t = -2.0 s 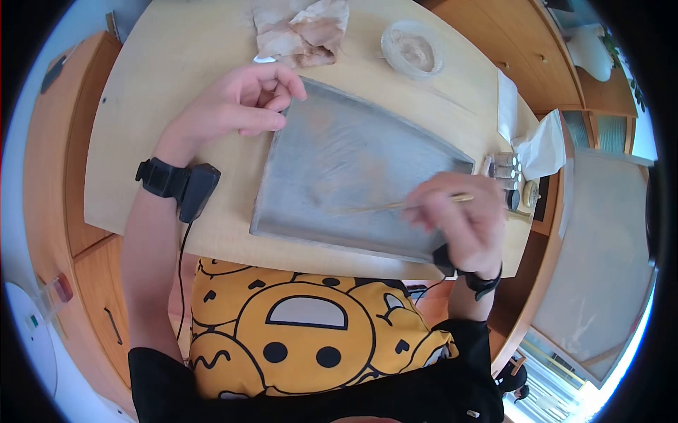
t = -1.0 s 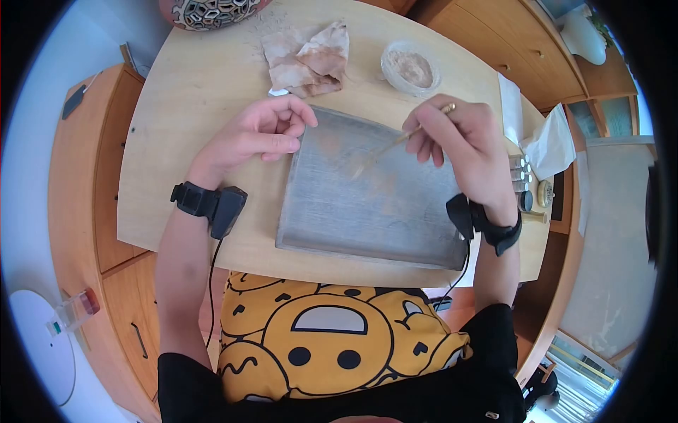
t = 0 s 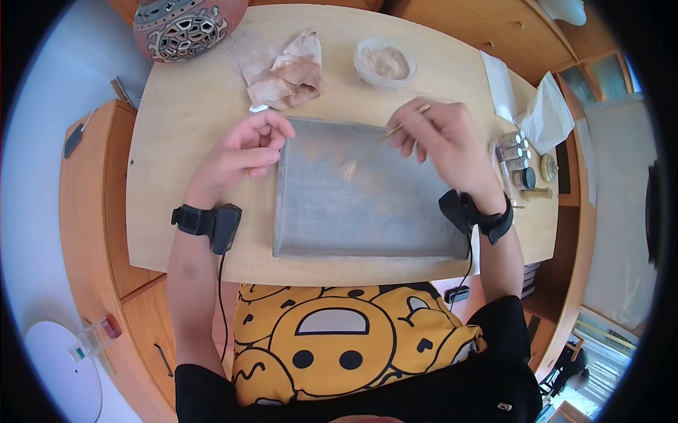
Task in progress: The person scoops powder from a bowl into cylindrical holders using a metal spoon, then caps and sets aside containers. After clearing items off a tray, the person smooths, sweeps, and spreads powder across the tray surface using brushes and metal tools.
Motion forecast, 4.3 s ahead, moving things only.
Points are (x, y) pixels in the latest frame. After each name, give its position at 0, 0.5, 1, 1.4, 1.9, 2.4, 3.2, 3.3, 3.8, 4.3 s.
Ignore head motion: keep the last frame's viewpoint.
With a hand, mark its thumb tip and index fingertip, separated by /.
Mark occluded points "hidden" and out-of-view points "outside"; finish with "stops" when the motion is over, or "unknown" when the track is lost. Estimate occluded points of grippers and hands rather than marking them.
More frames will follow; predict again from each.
small brass-handled brush: (387, 136) (412, 163) (404, 185) (411, 208) (438, 193) (415, 198) (413, 229) (426, 213) (451, 201) (420, 232)
right hand: (401, 114)/(396, 134) (434, 137)/(425, 160) (423, 170)/(415, 183) (425, 194)/(422, 210) (459, 178)/(442, 194) (440, 172)/(428, 184) (424, 219)/(419, 227) (439, 199)/(437, 208) (462, 187)/(453, 202) (435, 228)/(429, 236)

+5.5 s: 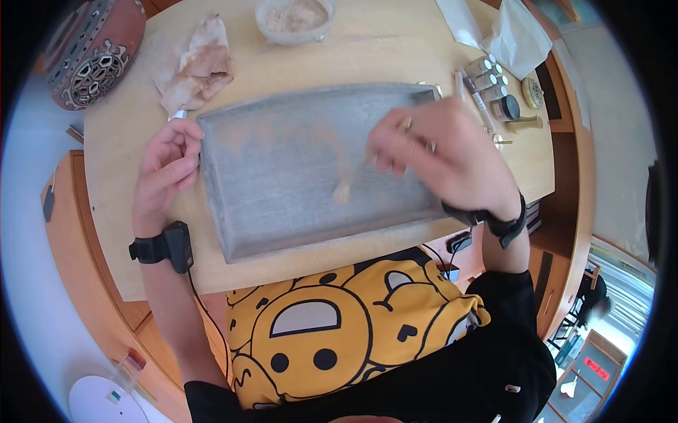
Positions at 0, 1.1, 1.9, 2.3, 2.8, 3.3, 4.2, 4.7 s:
small brass-handled brush: (372, 159) (396, 122) (441, 131) (452, 162) (434, 192) (461, 132) (429, 157) (450, 149)
left hand: (193, 159)/(198, 133) (189, 160)/(196, 135) (169, 150)/(192, 126) (167, 161)/(194, 135) (170, 165)/(195, 135) (176, 158)/(198, 132) stops
right hand: (379, 156)/(382, 162) (410, 101)/(405, 118) (452, 116)/(443, 134) (471, 151)/(464, 168) (447, 175)/(444, 186) (480, 115)/(466, 131) (442, 128)/(430, 142) (464, 130)/(458, 142)

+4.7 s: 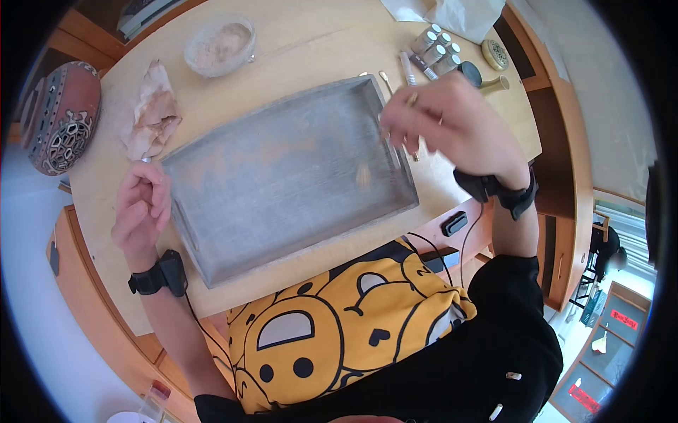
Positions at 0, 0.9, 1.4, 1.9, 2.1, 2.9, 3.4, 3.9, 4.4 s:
small brass-handled brush: (386, 139) (424, 158) (393, 188) (371, 163) (392, 179) (396, 167) (367, 124) (340, 107) (344, 126)
right hand: (394, 114)/(396, 128) (433, 126)/(435, 142) (390, 181)/(400, 175) (374, 146)/(378, 152) (391, 163)/(394, 170) (398, 149)/(407, 155) (370, 106)/(379, 117) (350, 83)/(353, 102) (365, 129)/(356, 122)

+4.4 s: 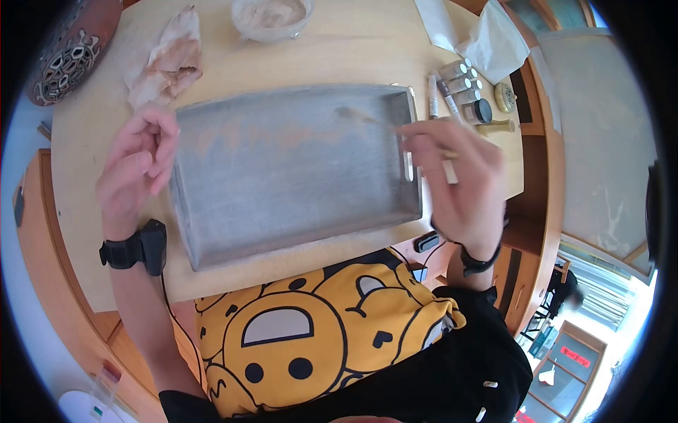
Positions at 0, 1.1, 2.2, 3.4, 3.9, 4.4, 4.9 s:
small brass-handled brush: (402, 131) (414, 134) (422, 128) (418, 125) (357, 154) (422, 162) (393, 178)
right hand: (423, 139)/(413, 131) (421, 163)/(420, 143) (416, 150)/(418, 137) (416, 152)/(418, 134) (379, 180)/(378, 161) (422, 189)/(428, 173) (406, 203)/(404, 195)

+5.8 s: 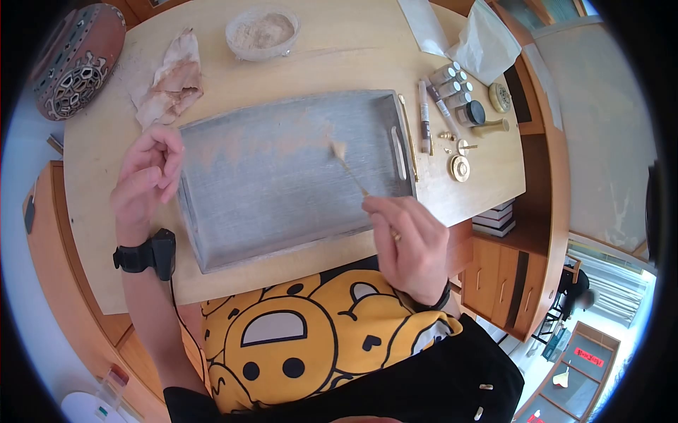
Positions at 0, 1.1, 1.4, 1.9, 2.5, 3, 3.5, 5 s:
small brass-handled brush: (364, 192) (417, 185) (417, 173) (396, 157) (402, 180) (367, 178) (394, 168) (376, 159)
right hand: (386, 211)/(387, 202) (426, 166)/(427, 172) (420, 153)/(423, 160) (399, 155)/(403, 153) (407, 204)/(404, 193) (382, 202)/(376, 193) (400, 191)/(395, 176) (389, 184)/(381, 169)

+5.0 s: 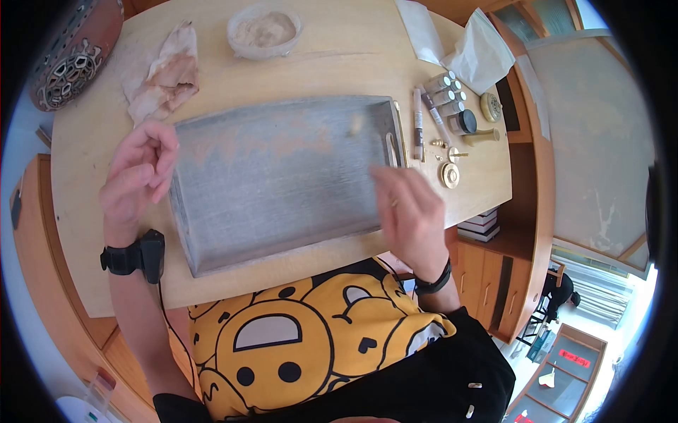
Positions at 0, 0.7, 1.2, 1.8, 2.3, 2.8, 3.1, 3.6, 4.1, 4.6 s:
small brass-handled brush: (374, 165) (373, 204) (405, 189) (379, 164) (311, 205) (276, 175) (242, 192) (226, 232) (240, 223) (228, 240)
right hand: (386, 190)/(378, 175) (390, 218)/(380, 209) (442, 196)/(422, 194) (407, 148)/(385, 158) (343, 185)/(327, 200) (288, 183)/(282, 198) (260, 191)/(261, 196) (236, 212)/(237, 220) (256, 196)/(251, 213) (236, 212)/(238, 225)

